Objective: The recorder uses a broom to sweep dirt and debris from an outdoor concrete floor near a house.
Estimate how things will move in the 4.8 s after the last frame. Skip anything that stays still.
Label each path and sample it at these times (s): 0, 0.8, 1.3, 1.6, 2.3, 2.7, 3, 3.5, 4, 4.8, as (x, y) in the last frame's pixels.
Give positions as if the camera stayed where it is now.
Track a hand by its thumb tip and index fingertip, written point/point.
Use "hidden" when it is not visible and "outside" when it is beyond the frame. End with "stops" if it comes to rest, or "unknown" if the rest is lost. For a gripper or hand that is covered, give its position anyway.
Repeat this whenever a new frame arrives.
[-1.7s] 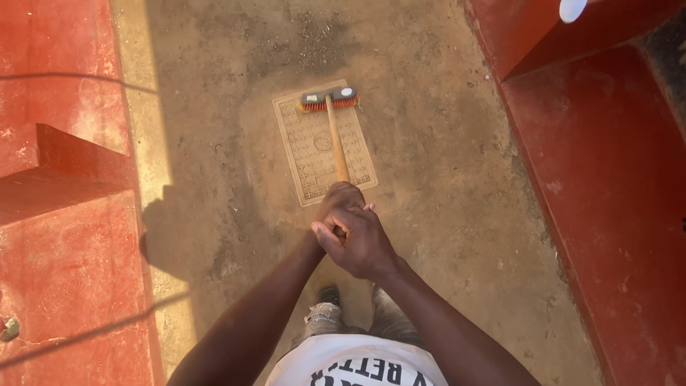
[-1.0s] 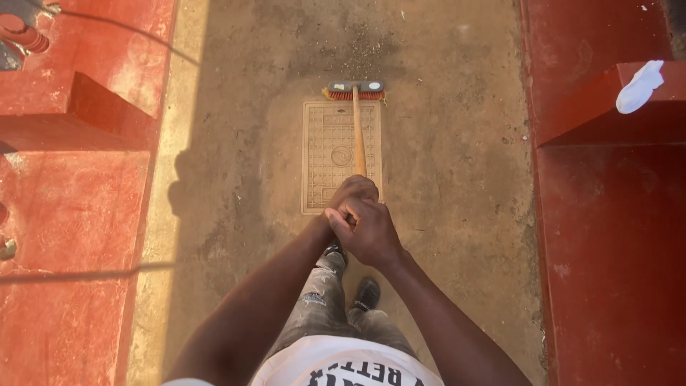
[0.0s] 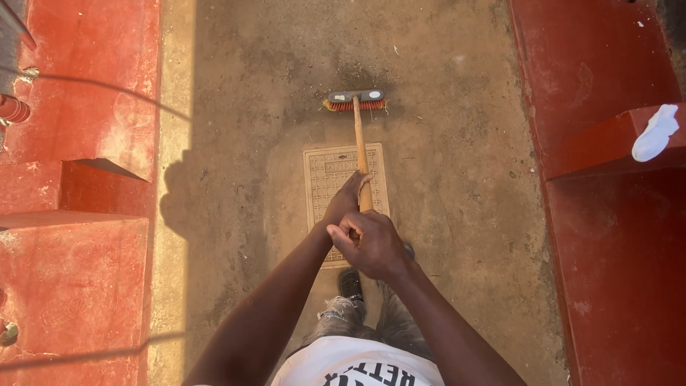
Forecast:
wooden-handled broom with red bristles: (359, 137) (381, 108) (379, 91) (369, 84) (340, 116) (338, 126) (341, 151) (354, 147) (330, 104) (343, 85)
left hand: (373, 207)/(370, 177) (394, 151)/(395, 160) (385, 147)/(388, 157) (386, 143)/(388, 153) (360, 173)/(355, 182) (365, 176)/(359, 184) (363, 187)/(357, 194) (354, 191)/(353, 171) (389, 175)/(359, 177) (376, 153)/(367, 153)
right hand: (331, 232)/(347, 239) (368, 197)/(386, 202) (368, 174)/(384, 178) (356, 170)/(372, 177) (321, 225)/(337, 228) (344, 220)/(359, 223) (355, 235)/(369, 237) (350, 218)/(366, 221) (318, 178)/(336, 179) (334, 158)/(345, 164)

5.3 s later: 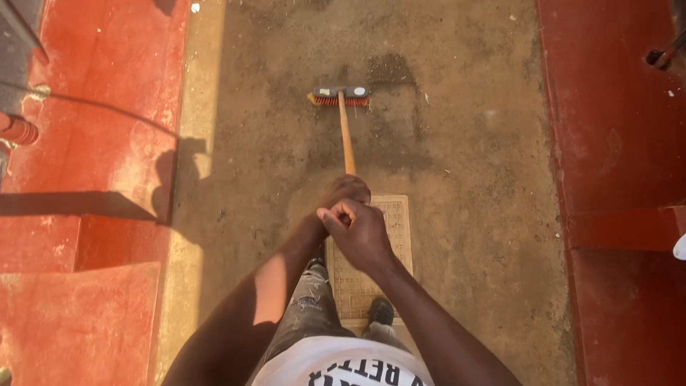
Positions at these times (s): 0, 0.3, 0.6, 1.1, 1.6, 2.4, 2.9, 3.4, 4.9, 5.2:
wooden-handled broom with red bristles: (346, 132) (322, 144) (297, 128) (307, 81) (322, 92) (311, 88) (306, 139) (315, 158) (224, 175) (216, 167)
left hand: (370, 197)/(363, 193) (351, 203)/(345, 201) (332, 189)/(325, 189) (328, 163)/(319, 157) (352, 159)/(335, 154) (349, 153)/(335, 155) (354, 229)/(337, 226) (365, 268)/(356, 257) (270, 265)/(242, 267) (254, 265)/(219, 265)
right hand: (325, 208)/(335, 219) (288, 236)/(298, 244) (278, 206)/(289, 222) (271, 161)/(285, 173) (292, 172)/(305, 187) (290, 174)/(307, 180) (302, 246)/(319, 257) (345, 281)/(349, 292) (188, 283)/(208, 288) (147, 286)/(176, 290)

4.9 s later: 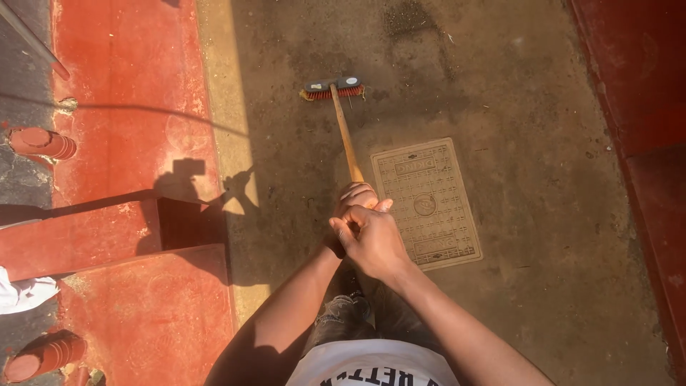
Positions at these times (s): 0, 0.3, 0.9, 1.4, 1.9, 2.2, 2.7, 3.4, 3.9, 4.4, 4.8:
wooden-handled broom with red bristles: (343, 127) (348, 110) (336, 67) (322, 65) (318, 85) (325, 77) (334, 88) (374, 152) (327, 319) (318, 311) (394, 303)
left hand: (391, 204)/(366, 211) (387, 195)/(356, 203) (363, 145)/(358, 143) (364, 137)/(341, 142) (352, 171)/(341, 168) (374, 169)/(353, 171) (376, 160)/(365, 163) (395, 228)/(380, 230) outside outside (436, 380)/(401, 375)
right hand: (334, 224)/(348, 228) (313, 219)/(332, 224) (327, 148)/(337, 154) (311, 145)/(322, 150) (307, 171)/(318, 178) (324, 169)/(334, 178) (321, 182)/(335, 187) (330, 252)/(346, 253) outside outside outside

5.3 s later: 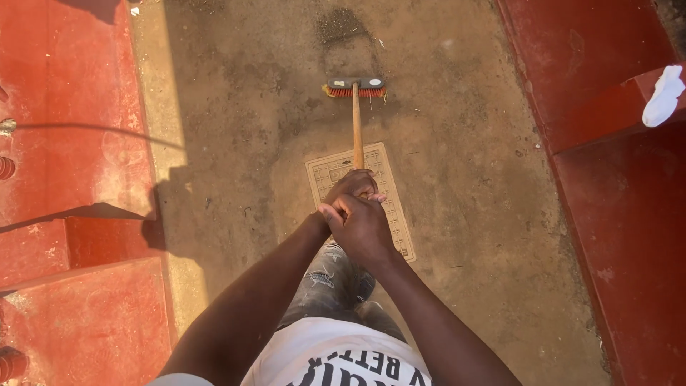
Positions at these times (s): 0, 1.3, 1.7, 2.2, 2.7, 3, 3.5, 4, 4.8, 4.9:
wooden-handled broom with red bristles: (357, 122) (365, 45) (383, 14) outside outside outside (370, 4) (369, 7) (349, 9) (349, 16)
left hand: (385, 200)/(369, 195) (383, 117)/(387, 107) (401, 64)/(393, 77) (389, 56)/(393, 63) (385, 31)/(386, 40) (382, 39)/(385, 41) (387, 50)/(391, 52) (389, 55)/(392, 58) (362, 57)/(368, 62) (358, 58)/(367, 66)
right hand: (321, 211)/(340, 221) (364, 113)/(376, 122) (389, 67)/(405, 77) (378, 47)/(387, 55) (369, 16)/(380, 28) (371, 9)/(384, 22) (380, 22)/(391, 34) (377, 29)/(387, 41) (330, 38)/(341, 51) (331, 44)/(342, 57)

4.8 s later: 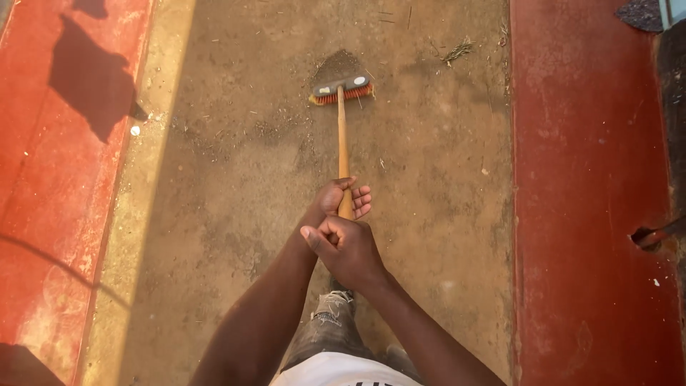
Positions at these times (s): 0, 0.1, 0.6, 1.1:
wooden-handled broom with red bristles: (342, 133) (340, 136) (321, 150) (352, 140)
left hand: (352, 176)/(361, 185) (348, 170)/(358, 184) (342, 189)/(342, 197) (353, 180)/(357, 187)
right hand: (311, 222)/(326, 239) (313, 223)/(327, 239) (322, 215)/(338, 230) (330, 238)/(350, 245)

